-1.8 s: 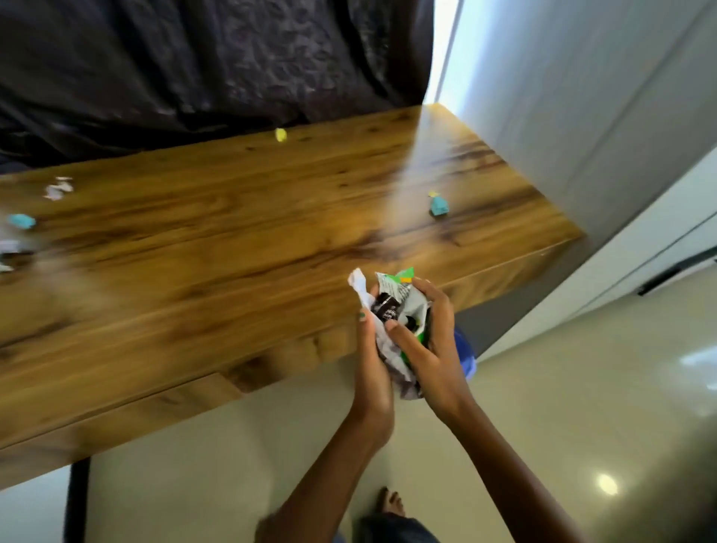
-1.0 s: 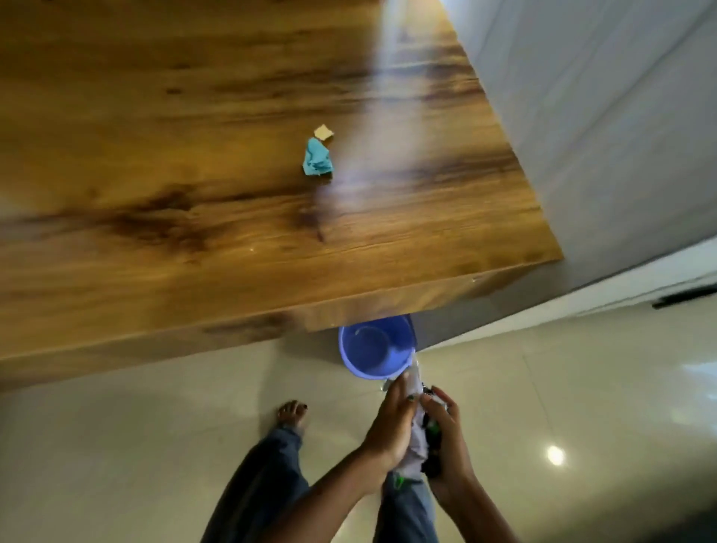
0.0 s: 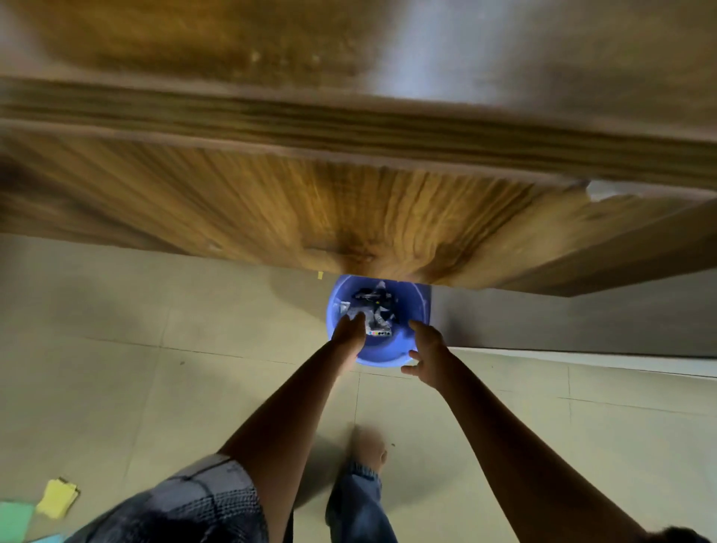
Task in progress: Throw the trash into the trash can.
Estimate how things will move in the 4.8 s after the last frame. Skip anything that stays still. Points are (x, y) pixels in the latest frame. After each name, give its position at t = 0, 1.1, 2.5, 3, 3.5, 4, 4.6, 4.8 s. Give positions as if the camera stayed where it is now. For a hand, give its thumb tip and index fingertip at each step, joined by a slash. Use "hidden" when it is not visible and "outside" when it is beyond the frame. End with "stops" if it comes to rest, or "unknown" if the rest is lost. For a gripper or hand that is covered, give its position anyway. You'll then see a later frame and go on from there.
left hand: (361, 313)/(361, 316) (37, 446)/(34, 409) outside outside outside outside outside outside
right hand: (407, 319)/(409, 322) (136, 521)/(66, 444) outside outside unknown

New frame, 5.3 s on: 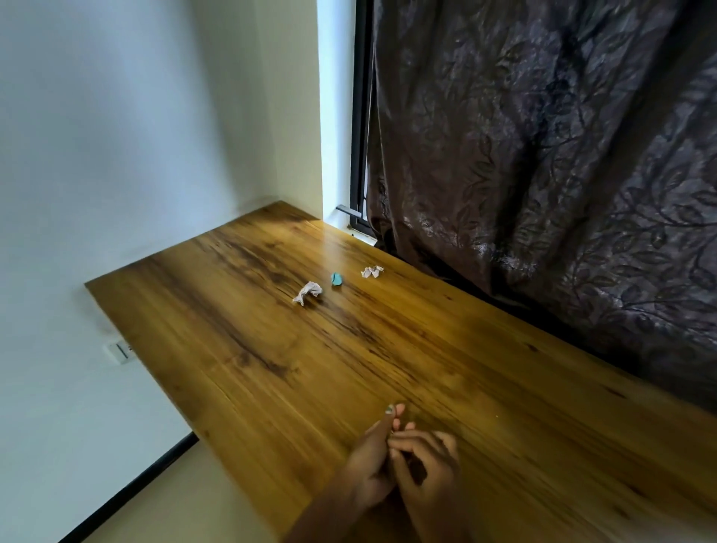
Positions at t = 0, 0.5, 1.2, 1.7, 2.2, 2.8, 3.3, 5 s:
crumpled teal paper: (342, 373) (280, 327) (267, 281) (265, 279) (264, 282) (266, 282) (266, 284) hidden
crumpled yellow paper: (354, 366) (277, 324) (263, 285) (269, 289) (257, 290) (259, 290) (263, 291) hidden
small crumpled white paper: (372, 271) (372, 271) (364, 278) (283, 269) (271, 277) (272, 277) hidden hidden
crumpled teal paper: (336, 279) (336, 279) (336, 279) (336, 279) (322, 271) (302, 259) (270, 272) hidden
left hand: (393, 411)/(408, 411) (282, 306)/(291, 298) (264, 265)/(288, 268) (267, 260)/(293, 269) (262, 264)/(289, 268) (263, 262)/(291, 268) (267, 262)/(289, 268) unknown
right hand: (393, 450)/(385, 448) (355, 326)/(351, 321) (362, 275)/(363, 268) (275, 268)/(281, 264) (309, 265)/(308, 258) (298, 261)/(304, 255) (271, 271)/(280, 262) unknown

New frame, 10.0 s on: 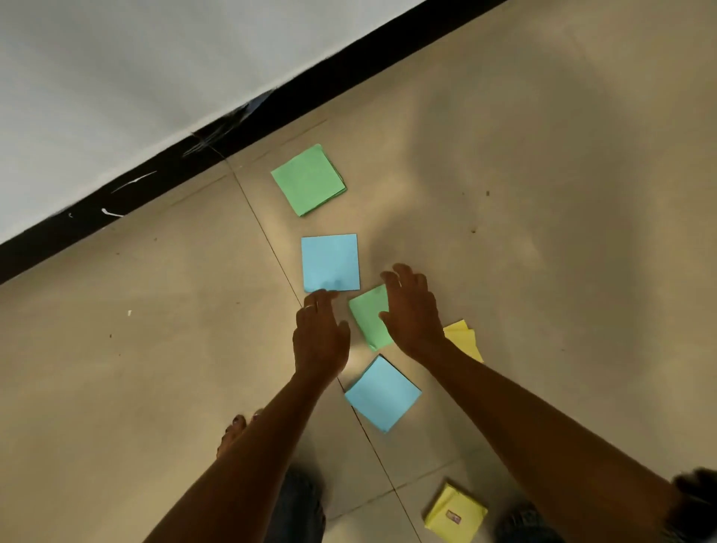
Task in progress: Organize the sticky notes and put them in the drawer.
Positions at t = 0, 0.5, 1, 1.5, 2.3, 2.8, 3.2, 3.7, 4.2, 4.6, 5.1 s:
green sticky note pad: (373, 316) (385, 341) (378, 349) (333, 267) (291, 269) (294, 319) (283, 351) (290, 362) (361, 371) (339, 364) (346, 355)
blue sticky note pad: (330, 262) (330, 262) (330, 262) (330, 262) (314, 253) (309, 265) (313, 313) (324, 330) (399, 346) (375, 340) (383, 335)
green sticky note pad: (308, 179) (308, 179) (308, 179) (308, 179) (310, 183) (326, 297) (321, 356) (330, 376) (380, 361) (358, 353) (366, 346)
blue sticky note pad: (382, 393) (382, 393) (382, 393) (382, 393) (382, 393) (382, 393) (382, 393) (375, 434) (401, 397) (378, 389) (383, 383)
loose yellow sticky note stack: (464, 339) (464, 339) (464, 339) (464, 339) (464, 339) (464, 339) (464, 339) (464, 339) (464, 339) (450, 348) (451, 344)
left hand: (341, 323)/(332, 293) (328, 289)/(306, 258) (328, 294)/(303, 259) (318, 275)/(292, 257) (292, 267)/(278, 258) (281, 293)/(303, 285) (309, 345)/(300, 346) (320, 369)/(313, 361) (393, 386)/(392, 377) (376, 386)/(363, 368) (383, 381)/(368, 361)
right hand: (382, 310)/(385, 274) (388, 303)/(390, 296) (384, 328)/(380, 310) (329, 270)/(324, 225) (319, 187)/(346, 157) (339, 308)/(340, 302) (382, 403)/(392, 378) (377, 446)/(392, 430) (402, 407)/(407, 394) (455, 362)/(492, 349) (461, 350)/(471, 347)

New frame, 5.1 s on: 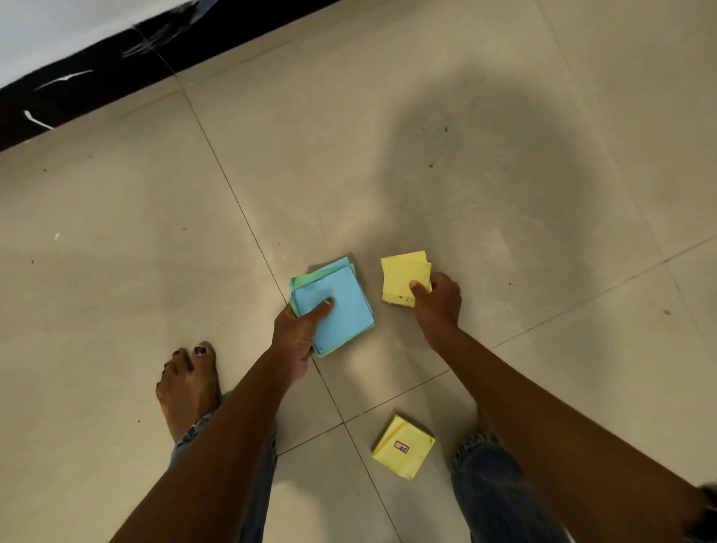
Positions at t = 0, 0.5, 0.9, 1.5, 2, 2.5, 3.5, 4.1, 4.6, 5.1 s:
blue sticky note pad: (337, 263) (365, 254) (349, 243) (410, 24) hidden hidden hidden hidden hidden hidden
green sticky note pad: (319, 273) (338, 264) (322, 255) (322, 69) hidden hidden hidden hidden hidden hidden
blue sticky note pad: (335, 308) (351, 276) (338, 265) (373, 110) hidden hidden hidden hidden hidden hidden
loose yellow sticky note stack: (406, 278) (362, 311) (350, 298) (420, 232) hidden hidden hidden hidden hidden hidden
yellow sticky note pad with red label: (403, 447) (403, 447) (389, 445) (516, 334) hidden hidden hidden hidden hidden hidden
left hand: (334, 302)/(321, 287) (356, 294)/(347, 281) (342, 282)/(335, 270) (403, 163)/(375, 135) unknown
right hand: (414, 280)/(425, 281) (383, 313)/(387, 312) (408, 489)/(394, 455) (539, 335)/(546, 313) unknown

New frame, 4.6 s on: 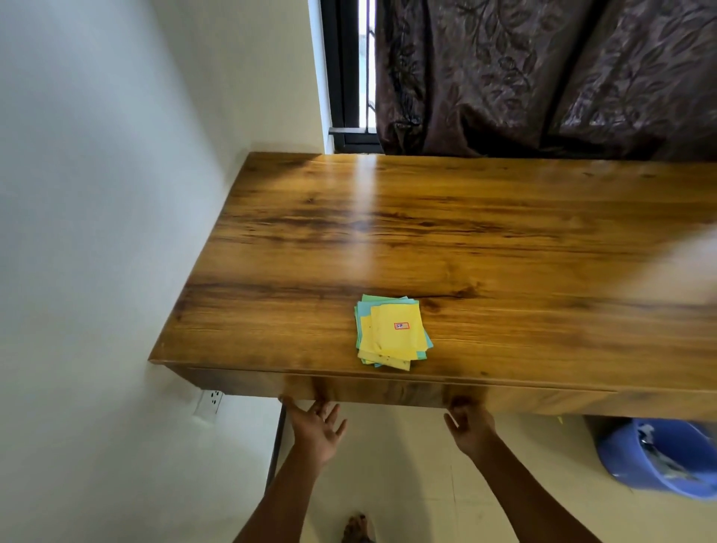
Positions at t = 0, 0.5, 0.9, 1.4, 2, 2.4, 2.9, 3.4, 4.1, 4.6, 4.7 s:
loose yellow sticky note stack: (371, 347) (371, 347) (371, 347) (371, 347) (371, 347) (371, 347) (371, 347) (371, 347) (369, 341) (443, 320) (457, 329)
yellow sticky note pad with red label: (397, 330) (397, 330) (397, 330) (397, 330) (397, 330) (397, 330) (397, 330) (394, 332) (394, 327) (446, 300) (471, 304)
wooden drawer: (375, 391) (395, 413) (398, 481) outside outside outside (381, 496) stops
left hand: (287, 390)/(328, 392) (281, 414)/(324, 415) (277, 493)/(310, 490) (465, 541)/(439, 498) outside outside (415, 498)/(417, 477) (365, 410)/(375, 399) (374, 405)/(386, 398) (379, 396)/(390, 393) (383, 393)/(393, 389)
right hand: (452, 417)/(457, 404) (469, 449)/(473, 430) (499, 539)/(491, 526) outside/(505, 500) outside outside (454, 475)/(441, 459) (377, 361)/(390, 313) (388, 349)/(385, 318) (471, 332)/(467, 310) (485, 348)/(480, 322)

